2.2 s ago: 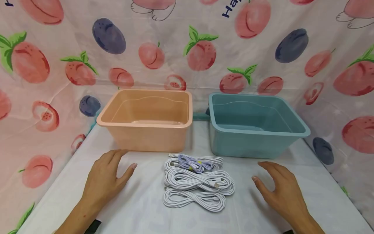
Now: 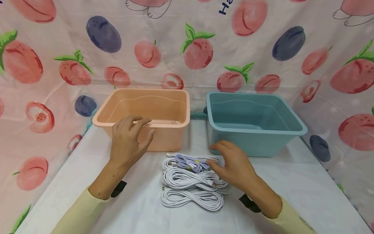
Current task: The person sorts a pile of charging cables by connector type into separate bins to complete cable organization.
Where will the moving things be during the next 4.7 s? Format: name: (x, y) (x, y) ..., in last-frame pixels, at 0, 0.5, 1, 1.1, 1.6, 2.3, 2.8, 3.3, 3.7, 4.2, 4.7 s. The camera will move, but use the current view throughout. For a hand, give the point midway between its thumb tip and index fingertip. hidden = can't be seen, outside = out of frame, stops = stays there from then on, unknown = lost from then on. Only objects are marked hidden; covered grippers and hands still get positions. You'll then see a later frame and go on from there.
coiled lavender charging cable: (188, 162) (188, 162) (188, 162) (188, 162) (186, 161) (185, 157) (185, 151) (184, 141) (183, 135) (178, 124) (177, 121)
right hand: (208, 155) (199, 151) (189, 157) (189, 159) (190, 162) (192, 158) (192, 152) (190, 143) (189, 137) (183, 127) (182, 122)

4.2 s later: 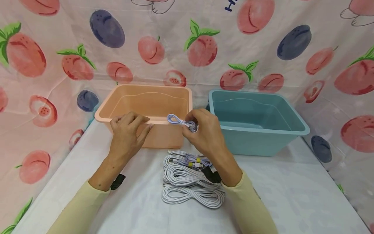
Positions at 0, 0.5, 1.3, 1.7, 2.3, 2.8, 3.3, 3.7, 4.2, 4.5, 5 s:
lavender cable with yellow tie: (199, 160) (199, 160) (199, 160) (199, 160) (199, 160) (199, 160) (199, 160) (199, 160) (191, 159) stops
right hand: (186, 125) (185, 120) (184, 119) (186, 123) (188, 135) (193, 146) (195, 151) (197, 155) (200, 158) (199, 158) (198, 156)

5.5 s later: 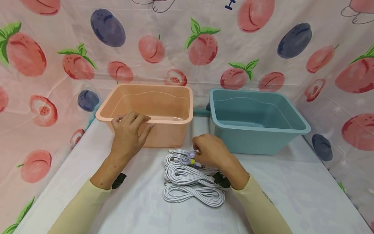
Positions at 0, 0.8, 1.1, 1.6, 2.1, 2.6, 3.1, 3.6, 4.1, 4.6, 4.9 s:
lavender cable with yellow tie: (194, 154) (194, 144) (195, 141) (193, 137) (191, 133) (188, 123) (184, 121) (179, 119) stops
right hand: (199, 153) (199, 144) (197, 141) (195, 138) (191, 134) (189, 124) (185, 122) (180, 118) (175, 115) (173, 117) (173, 117)

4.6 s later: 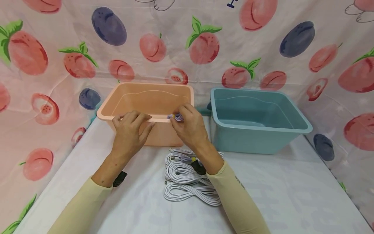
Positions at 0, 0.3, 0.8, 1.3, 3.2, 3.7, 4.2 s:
right hand: (174, 116) (174, 116) (178, 117) (181, 120) (186, 153) (188, 160) (190, 160)

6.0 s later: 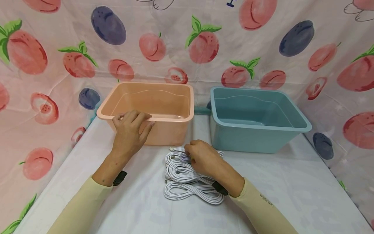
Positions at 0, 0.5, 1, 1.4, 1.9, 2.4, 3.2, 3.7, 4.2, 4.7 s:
lavender cable with yellow tie: (188, 157) (187, 154) (189, 149) (190, 140) (189, 135) (184, 128) (179, 112) (173, 114) (171, 116) (170, 117)
right hand: (192, 156) (191, 154) (191, 149) (191, 141) (191, 135) (185, 129) (180, 113) (175, 114) (172, 115) (172, 116)

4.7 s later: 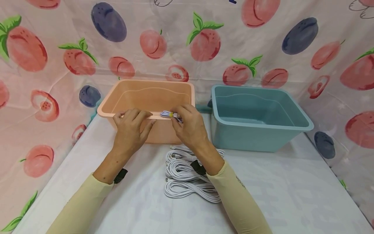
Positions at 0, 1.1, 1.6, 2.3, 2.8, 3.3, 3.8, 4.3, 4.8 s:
left hand: (154, 118) (154, 119) (154, 119) (154, 119) (154, 119) (154, 119) (155, 118) (162, 118) (179, 118)
right hand: (173, 115) (176, 113) (180, 114) (181, 123) (179, 132) (182, 140) (188, 146) (191, 155) (196, 161)

